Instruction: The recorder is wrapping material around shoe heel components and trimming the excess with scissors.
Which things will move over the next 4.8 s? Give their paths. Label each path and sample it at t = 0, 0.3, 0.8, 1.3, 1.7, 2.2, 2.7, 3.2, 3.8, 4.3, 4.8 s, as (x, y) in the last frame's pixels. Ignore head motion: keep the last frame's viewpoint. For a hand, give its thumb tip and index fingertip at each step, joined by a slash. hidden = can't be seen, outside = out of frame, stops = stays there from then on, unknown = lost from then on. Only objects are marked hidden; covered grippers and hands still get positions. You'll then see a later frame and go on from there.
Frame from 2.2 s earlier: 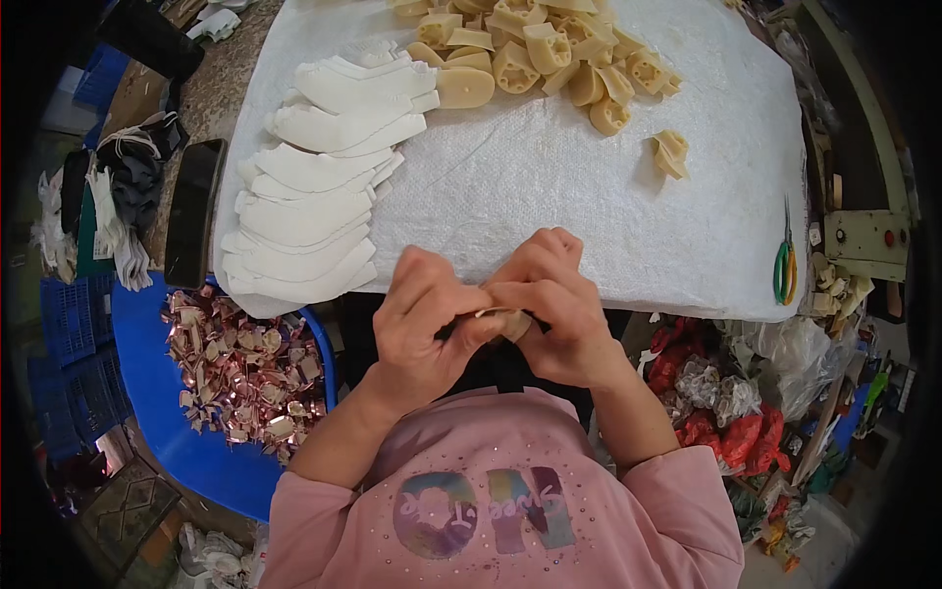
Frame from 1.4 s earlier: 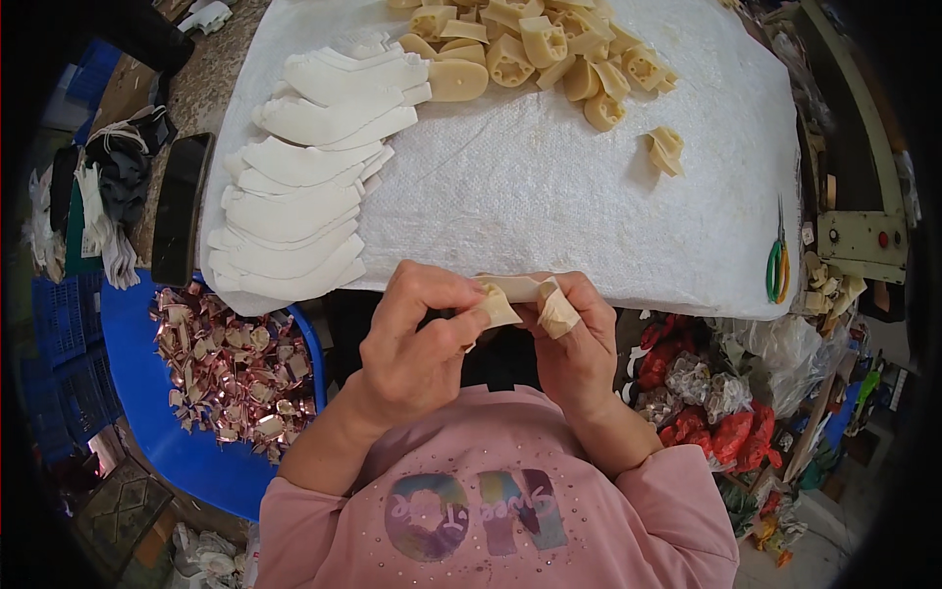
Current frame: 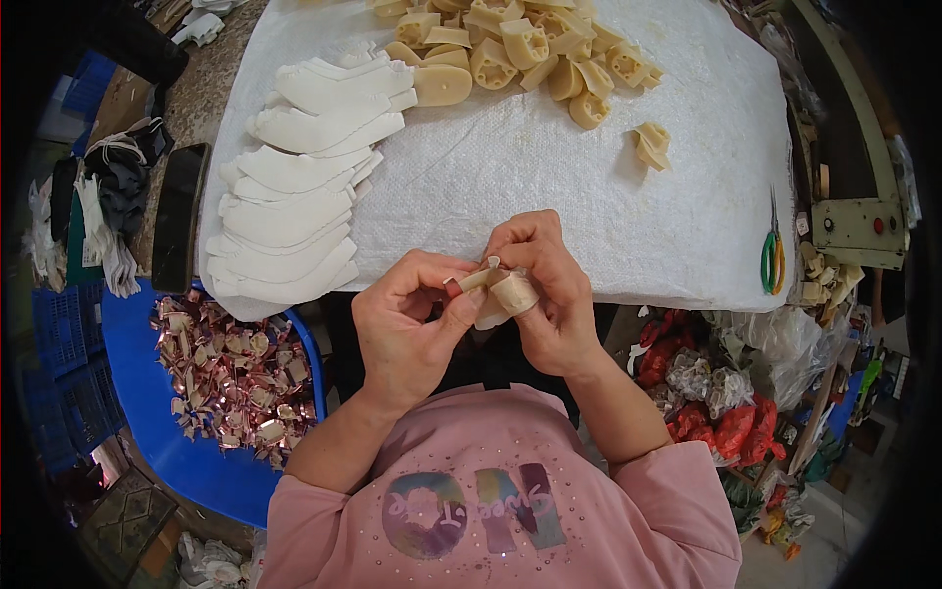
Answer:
beige plastic shoe heel: (477, 283) (495, 288) (491, 285) (470, 298) (491, 333) (474, 304) (464, 281) (485, 295) (486, 311) (468, 298) (457, 299)
metallic pink strip with white backing: (489, 302) (496, 303) (475, 290) (456, 281) (463, 286) (472, 294) (442, 273) (476, 272) (489, 339) (476, 264) (461, 295)
left hand: (479, 292)/(468, 273) (493, 304)/(478, 290) (487, 324)/(483, 314) (461, 299)/(457, 238) (476, 345)/(486, 245) (454, 296)/(453, 231) (446, 304)/(433, 207) (478, 307)/(472, 260) (507, 319)/(473, 289) (494, 293)/(457, 278) (477, 324)/(462, 294)
right hand: (495, 287)/(495, 269) (496, 291)/(502, 277) (497, 301)/(482, 241) (475, 309)/(479, 259) (473, 320)/(470, 324) (482, 317)/(452, 268) (480, 296)/(496, 234) (511, 247)/(495, 266) (514, 282)/(486, 279) (500, 269)/(473, 257) (497, 308)/(458, 262)

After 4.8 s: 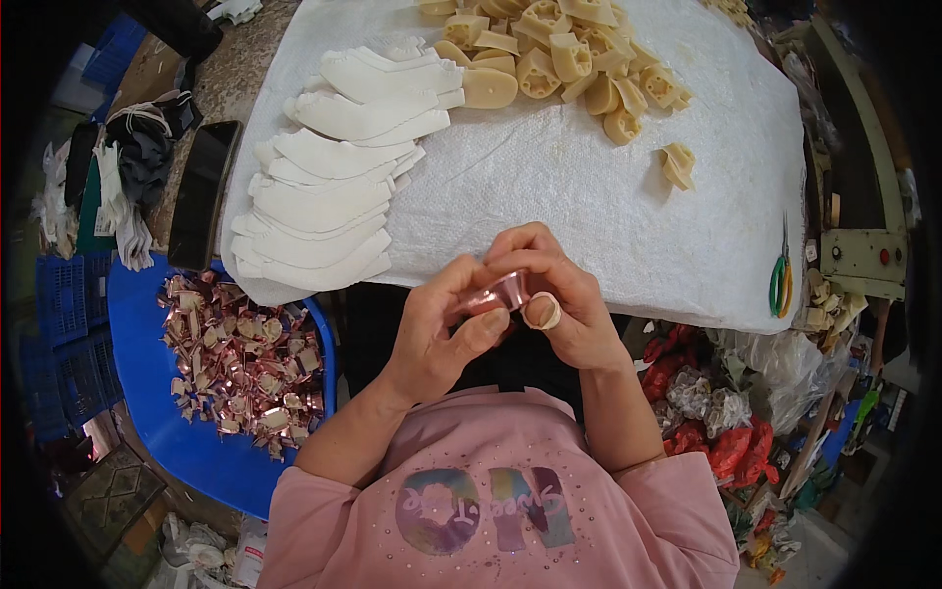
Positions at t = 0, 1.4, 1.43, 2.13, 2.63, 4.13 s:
beige plastic shoe heel: (680, 159) (680, 159) (680, 159) (680, 159) (680, 159) (632, 161)
metallic pink strip with white backing: hidden hidden hidden (293, 229) (304, 231) (433, 227)
left hand: (508, 323)/(492, 294) (291, 271)/(281, 250) (292, 271)/(283, 249) (283, 245)/(266, 223) (285, 221)/(276, 209) (433, 227)/(465, 222)
right hand: (532, 309)/(492, 262) (295, 199)/(268, 193) (294, 201)/(269, 194) (320, 193)/(275, 191) (348, 201)/(300, 197) (640, 179)/(653, 160)

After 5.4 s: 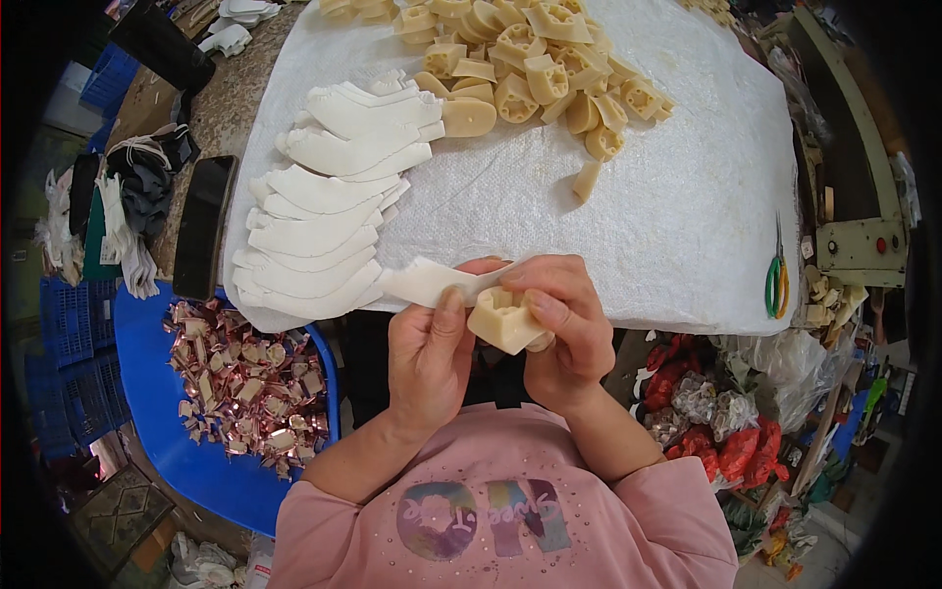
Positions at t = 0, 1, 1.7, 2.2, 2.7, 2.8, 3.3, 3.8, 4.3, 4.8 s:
beige plastic shoe heel: (505, 320) (491, 300) (495, 296) (489, 329) (462, 293) (481, 313) (506, 314) (503, 324) (495, 305) (501, 295)
metallic pink strip with white backing: (449, 281) (452, 289) (480, 299) (482, 281) (485, 261) (510, 277) (522, 306) (516, 321) (505, 318) (508, 312)
left hand: (444, 293)/(483, 258) (431, 296)/(446, 266) (470, 305)/(472, 283) (504, 323)/(487, 315) (450, 310)/(449, 309) (467, 321)/(464, 320) (488, 334)/(496, 327) (490, 332)/(483, 333) (488, 313)/(477, 305) (496, 300)/(490, 289)
right hand: (514, 314)/(530, 295) (510, 310)/(514, 302) (505, 310)/(504, 300) (505, 337)/(493, 327) (520, 320)/(524, 295) (539, 310)/(525, 287) (537, 323)/(509, 304) (514, 321)/(502, 297) (518, 282)/(501, 248) (513, 301)/(517, 278)

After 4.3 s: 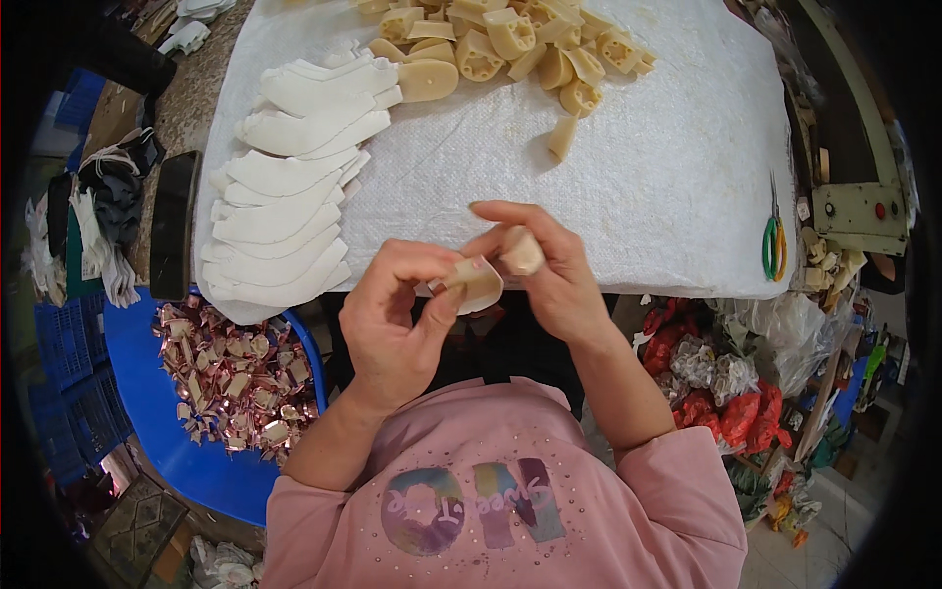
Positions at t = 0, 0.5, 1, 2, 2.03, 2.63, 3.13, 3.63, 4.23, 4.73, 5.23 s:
beige plastic shoe heel: (468, 277) (475, 265) (474, 270) (483, 324) (484, 330) (472, 291) (445, 267) (465, 268) (447, 266) (472, 267) (476, 287)
metallic pink strip with white backing: (480, 290) (484, 283) (493, 283) hidden hidden (463, 279) (420, 259) (441, 257) (421, 258) (467, 300) (464, 318)
left hand: (461, 286)/(449, 278) (470, 270)/(463, 259) (469, 290)/(456, 281) (444, 319)/(464, 227) (448, 325)/(464, 230) (442, 283)/(448, 229) (343, 272)/(424, 184) (426, 319)/(429, 192) (346, 279)/(415, 185) (493, 299)/(464, 230) (488, 298)/(472, 249)
right hand: (493, 250)/(473, 214) (489, 271)/(492, 246) (500, 284)/(481, 222) (462, 284)/(458, 297) (460, 285)/(455, 297) (470, 300)/(435, 256) (497, 252)/(467, 209) (449, 289)/(447, 227) (490, 257)/(465, 218) (506, 251)/(489, 249) (495, 256)/(490, 253)

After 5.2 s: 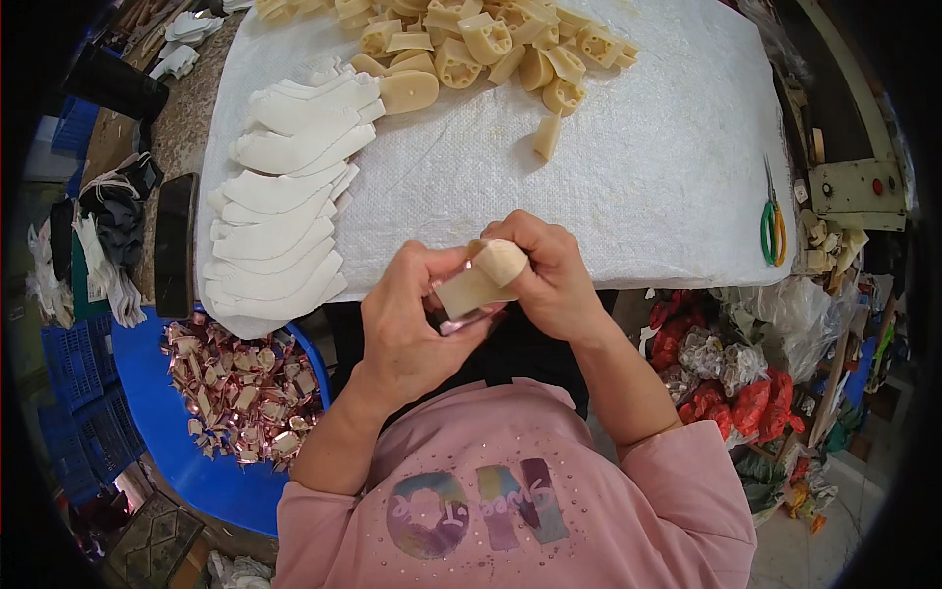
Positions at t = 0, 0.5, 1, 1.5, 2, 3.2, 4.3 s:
beige plastic shoe heel: (468, 292) (469, 285) (460, 272) (463, 272) (301, 308) hidden hidden
metallic pink strip with white backing: (458, 322) (488, 262) (477, 252) (467, 265) (306, 304) hidden hidden
metallic pink strip with white backing: hidden hidden (291, 152) (291, 152) (291, 152) (286, 151) (352, 194)
left hand: (482, 301)/(461, 254) (497, 283)/(456, 259) (482, 271)/(440, 250) (485, 302)/(456, 281) (307, 327)/(290, 305) (349, 219)/(352, 172) (395, 259)/(392, 197)
right hand: (484, 259)/(481, 257) (498, 247)/(465, 242) (496, 246)/(463, 229) (469, 282)/(465, 258) (401, 253)/(379, 218) (342, 137)/(348, 122) (480, 164)/(479, 152)

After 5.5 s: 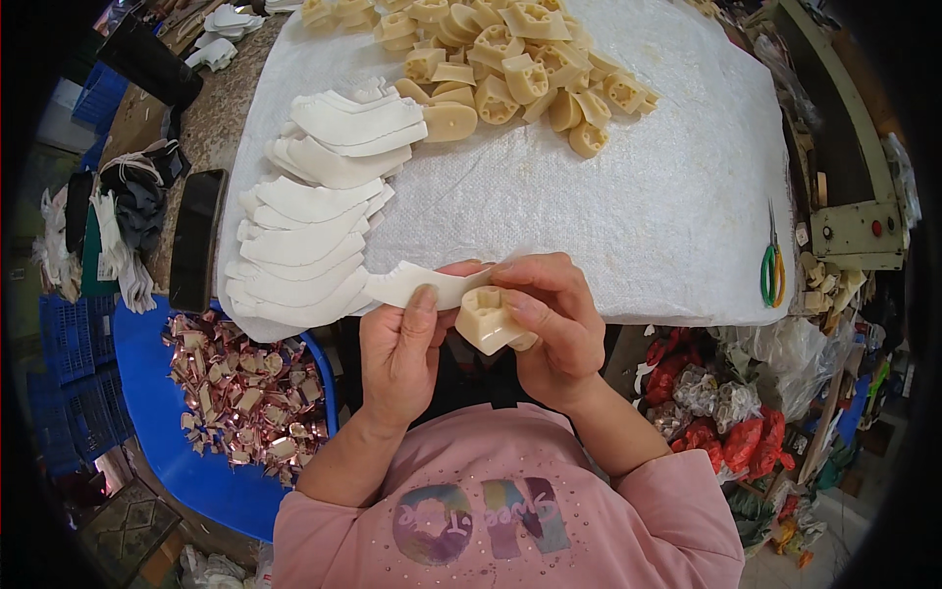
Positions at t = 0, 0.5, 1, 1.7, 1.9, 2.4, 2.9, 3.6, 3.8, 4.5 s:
beige plastic shoe heel: (489, 320) (486, 321) (477, 300) (484, 297) (485, 315) (469, 316) (474, 322) (491, 301) (504, 330) (492, 294)
metallic pink strip with white backing: (430, 286) (429, 302) (440, 294) (467, 301) (479, 317) (470, 339) (507, 289) (504, 300) (518, 328) (502, 318)
left hand: (420, 287)/(466, 265) (432, 304)/(472, 277) (415, 299)/(432, 280) (453, 312)/(461, 285) (476, 315)/(474, 304) (477, 326)/(468, 327) (471, 342)/(463, 338) (474, 317)/(476, 315) (490, 336)/(477, 344) (489, 303)/(479, 288)
right hand: (491, 323)/(508, 297) (491, 315)/(501, 301) (500, 309)/(497, 295) (495, 311)/(489, 303) (492, 332)/(489, 320) (486, 336)/(483, 320) (518, 314)/(508, 296) (520, 306)/(498, 283) (519, 316)/(497, 276) (508, 304)/(499, 279)

